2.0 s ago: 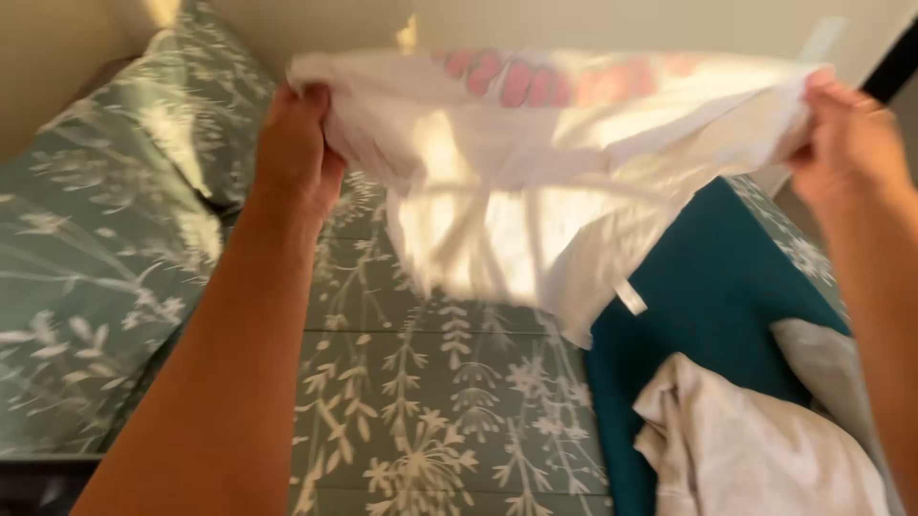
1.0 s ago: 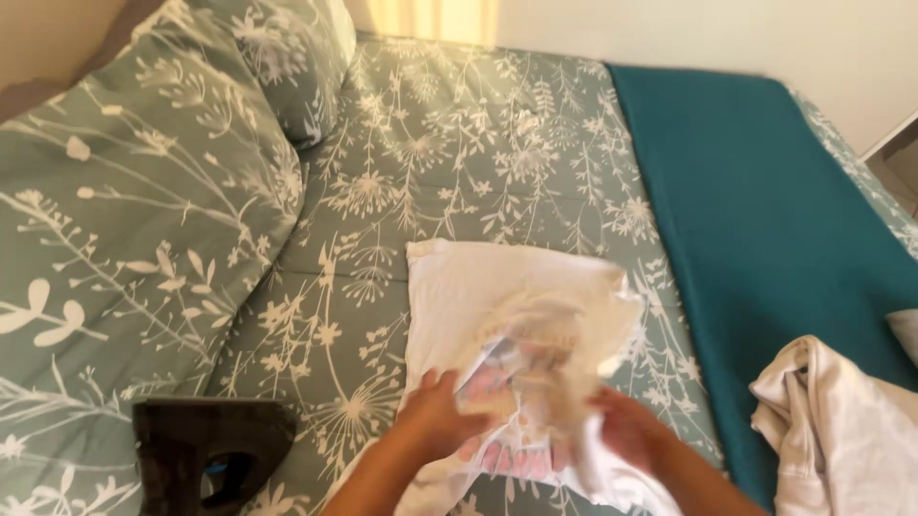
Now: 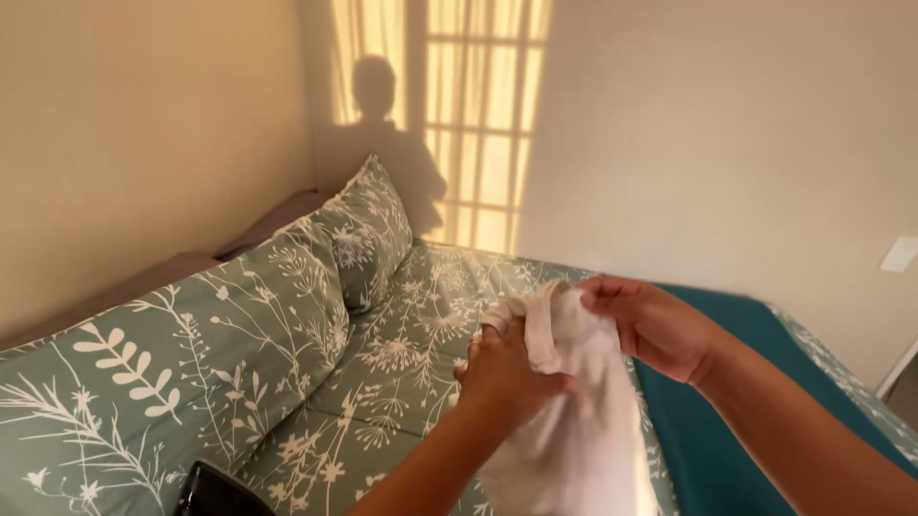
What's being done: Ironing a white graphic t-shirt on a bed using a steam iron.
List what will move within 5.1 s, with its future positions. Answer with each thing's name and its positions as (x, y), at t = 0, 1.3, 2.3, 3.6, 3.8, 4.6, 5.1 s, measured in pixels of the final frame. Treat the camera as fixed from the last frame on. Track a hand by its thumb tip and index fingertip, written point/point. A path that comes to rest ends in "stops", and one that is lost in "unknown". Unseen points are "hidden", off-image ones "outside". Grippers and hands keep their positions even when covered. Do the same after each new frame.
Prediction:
white graphic t-shirt: (574, 416) (489, 451) (502, 308) (459, 470) stops
black and blue steam iron: (222, 496) (222, 496) (222, 496) (222, 496) (222, 496) (401, 494) (330, 491)
left hand: (578, 380)/(517, 322) (382, 293)/(388, 303) (342, 325)/(351, 320) outside outside (439, 487)/(425, 509) (343, 471)/(326, 498)
right hand: (589, 298)/(569, 298) (661, 507)/(666, 484) (707, 372)/(694, 360) outside outside outside outside/(525, 514)

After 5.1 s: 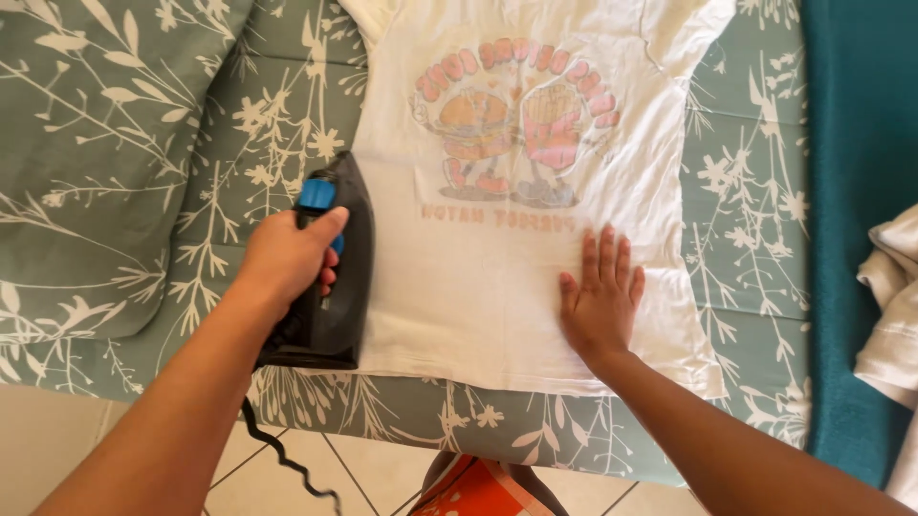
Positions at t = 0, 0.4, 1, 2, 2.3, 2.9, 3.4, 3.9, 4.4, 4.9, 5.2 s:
white graphic t-shirt: (516, 186) (516, 186) (516, 186) (512, 134) (493, 118) (479, 153) (510, 198) (528, 205) (526, 211) (537, 206) (530, 193)
black and blue steam iron: (327, 272) (385, 268) (301, 203) (282, 93) (296, 86) (313, 136) (367, 168) (374, 316) (451, 248) (506, 133) (533, 181)
left hand: (345, 214)/(333, 246) (424, 238)/(391, 220) (390, 187)/(344, 169) (385, 94)/(364, 77) (398, 92)/(373, 72) (371, 118)/(353, 99) (374, 96)/(367, 76) (371, 244)/(365, 213) (441, 180)/(438, 156) (503, 78)/(497, 62) (534, 148)/(526, 127)
right hand: (563, 272)/(590, 231) (501, 262)/(513, 221) (415, 72)/(393, 64) (411, 48)/(408, 48) (392, 15)/(378, 31) (647, 205)/(687, 209) (667, 199)/(675, 222) (690, 238)/(693, 266) (681, 175)/(693, 206) (714, 144)/(701, 161) (702, 148)/(693, 157)

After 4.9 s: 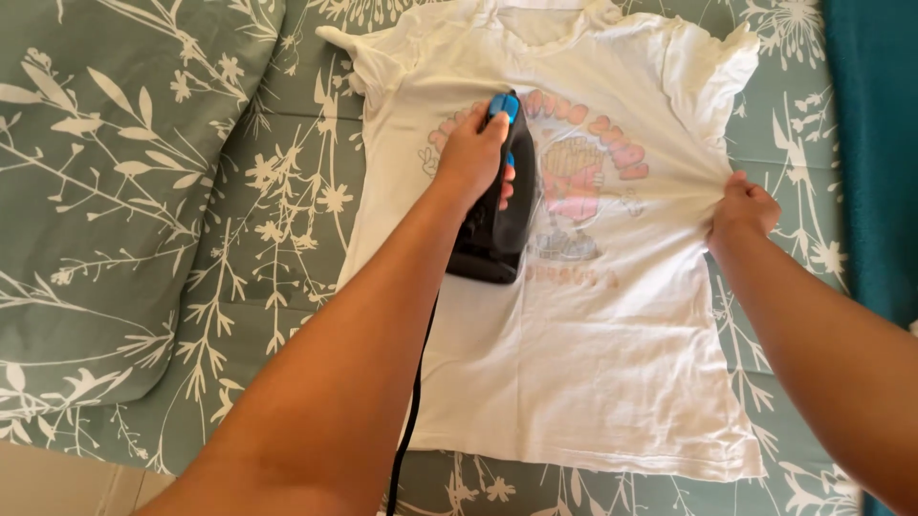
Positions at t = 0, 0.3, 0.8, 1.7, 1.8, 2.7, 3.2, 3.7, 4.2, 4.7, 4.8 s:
white graphic t-shirt: (545, 251) (538, 237) (523, 221) (520, 236) (522, 232) (547, 259) (546, 258) (544, 258) (525, 272) (544, 277) (538, 277)
black and blue steam iron: (499, 193) (524, 255) (601, 240) (647, 266) (660, 245) (528, 306) (673, 356) (674, 371) (656, 470) (495, 316) (482, 360)
left hand: (504, 122)/(499, 104) (538, 193)/(531, 168) (635, 175)/(629, 153) (710, 202)/(708, 179) (728, 177)/(724, 163) (576, 252)/(584, 240) (747, 295)/(717, 240) (769, 307)/(728, 254) (757, 429)/(734, 357) (530, 317)/(544, 287) (507, 366)/(549, 312)
right hand: (742, 169)/(728, 187) (729, 173)/(720, 182) (727, 164)/(717, 175) (697, 298)/(698, 316) (697, 316)/(694, 341) (741, 396)/(732, 426) (750, 394)/(739, 415) (744, 391)/(734, 406) (745, 410)/(736, 424) (747, 417)/(741, 440) (747, 417)/(741, 441)

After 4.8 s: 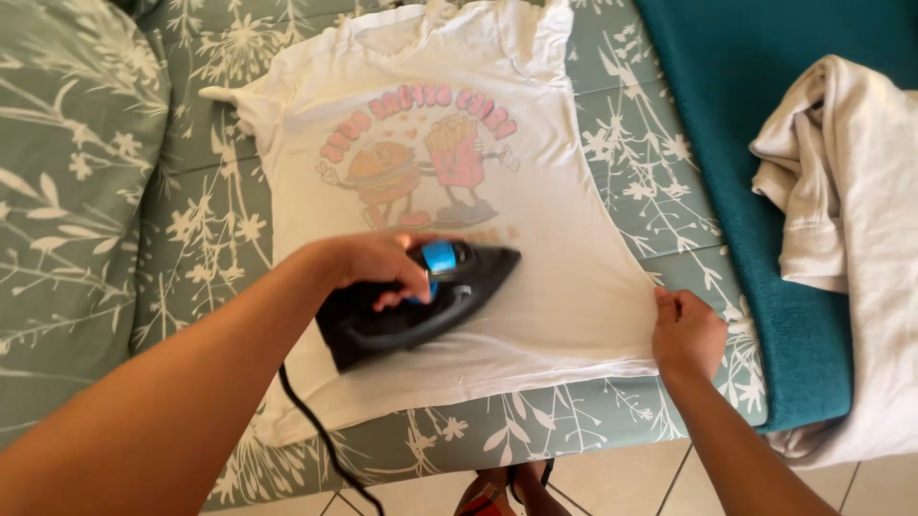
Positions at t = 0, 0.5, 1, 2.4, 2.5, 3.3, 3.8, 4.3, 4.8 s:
white graphic t-shirt: (438, 215) (450, 201) (440, 207) (445, 197) (446, 202) (451, 222) (451, 222) (451, 222) (432, 230)
black and blue steam iron: (413, 298) (570, 322) (599, 341) (554, 251) (572, 283) (380, 276) (365, 260) (400, 287) (311, 277)
left hand: (429, 292)/(462, 246) (601, 318)/(641, 283) (639, 357)/(680, 316) (607, 181)/(604, 179) (630, 221)/(630, 215) (378, 199)/(361, 185) (352, 198)/(350, 182) (403, 246)/(369, 203) (314, 245)/(291, 190)
right hand: (660, 290)/(666, 313) (673, 305)/(683, 319) (740, 342)/(747, 340) (648, 265)/(662, 284) (659, 265)/(670, 281) (507, 276)/(527, 235) (500, 296)/(515, 251) (467, 395)/(468, 331) (465, 389)/(447, 386)

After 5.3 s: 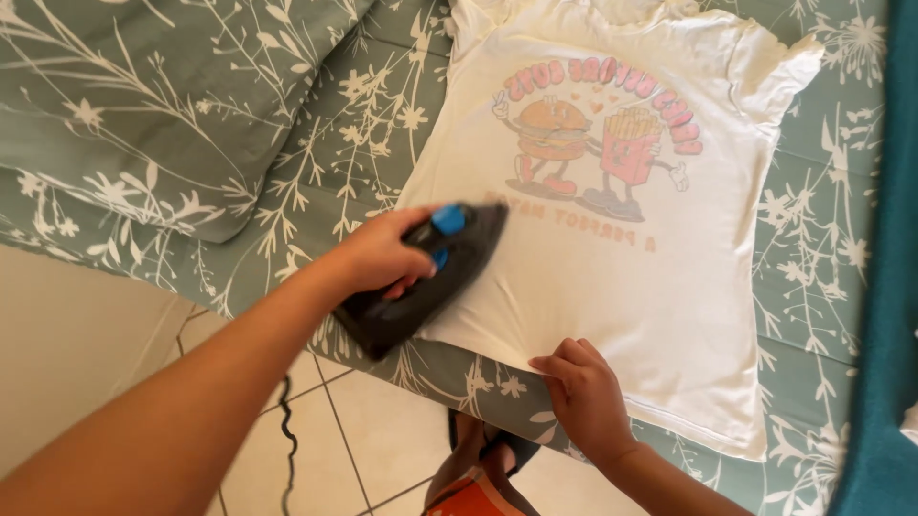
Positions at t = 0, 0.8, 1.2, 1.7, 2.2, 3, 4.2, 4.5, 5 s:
white graphic t-shirt: (581, 215) (592, 222) (593, 215) (614, 213) (589, 221) (608, 224) stops
black and blue steam iron: (416, 280) (426, 279) (534, 291) (618, 334) (702, 458) (407, 318) (463, 125) (472, 250) (674, 391)
left hand: (426, 271)/(453, 212) (417, 276)/(439, 257) (550, 295)/(591, 264) (677, 306)/(651, 240) (798, 481)/(809, 411) (426, 279)/(391, 223) (495, 85)/(497, 57) (485, 239)/(518, 201) (756, 405)/(787, 361)
right hand: (545, 373)/(532, 364) (699, 360)/(722, 350) (748, 370)/(746, 400) (801, 400)/(798, 414) (908, 469)/(894, 468) (583, 297)/(626, 268) (597, 305)/(637, 276) (648, 346)/(693, 323) (843, 363)/(886, 348)

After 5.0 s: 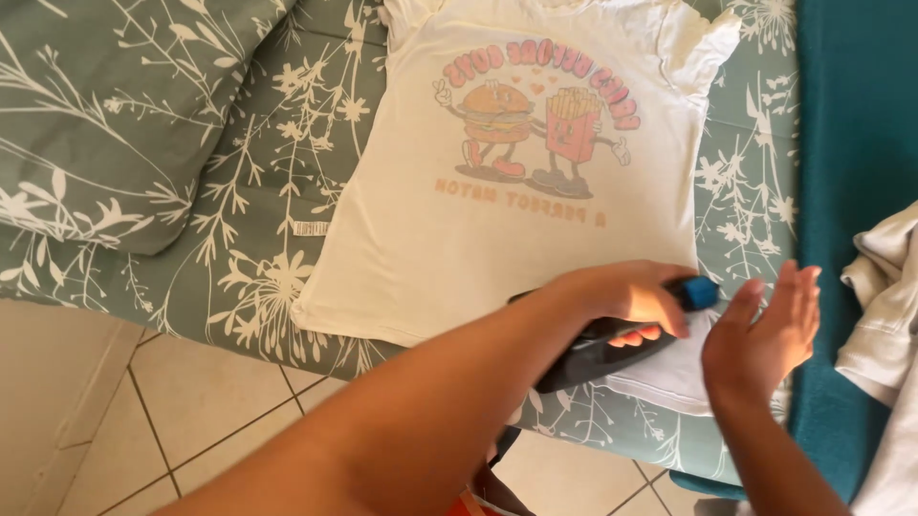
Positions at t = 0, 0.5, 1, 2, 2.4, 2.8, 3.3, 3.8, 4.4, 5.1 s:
white graphic t-shirt: (524, 193) (524, 193) (524, 193) (520, 204) (512, 299) (501, 338) (498, 330) (515, 320) (519, 306) (520, 325)
black and blue steam iron: (610, 337) (466, 312) (242, 86) (210, 150) (210, 150) (210, 150) (241, 124) (381, 277) (442, 125) (465, 146)
left hand: (681, 336)/(706, 291) (483, 291)/(438, 260) (255, 134)/(209, 95) (301, 302)/(293, 295) (342, 301)/(307, 277) (293, 318)/(281, 322) (267, 200)/(243, 193) (405, 243)/(386, 261) (456, 41)/(454, 94) (486, 75)/(478, 126)
right hand: (754, 284)/(789, 264) (609, 258)/(638, 242) (575, 250)/(602, 232) (691, 288)/(699, 305) (680, 348)/(688, 363) (670, 404)/(672, 405) (603, 216)/(618, 191) (492, 107)/(484, 100) (508, 83)/(497, 86) (605, 138)/(616, 129)

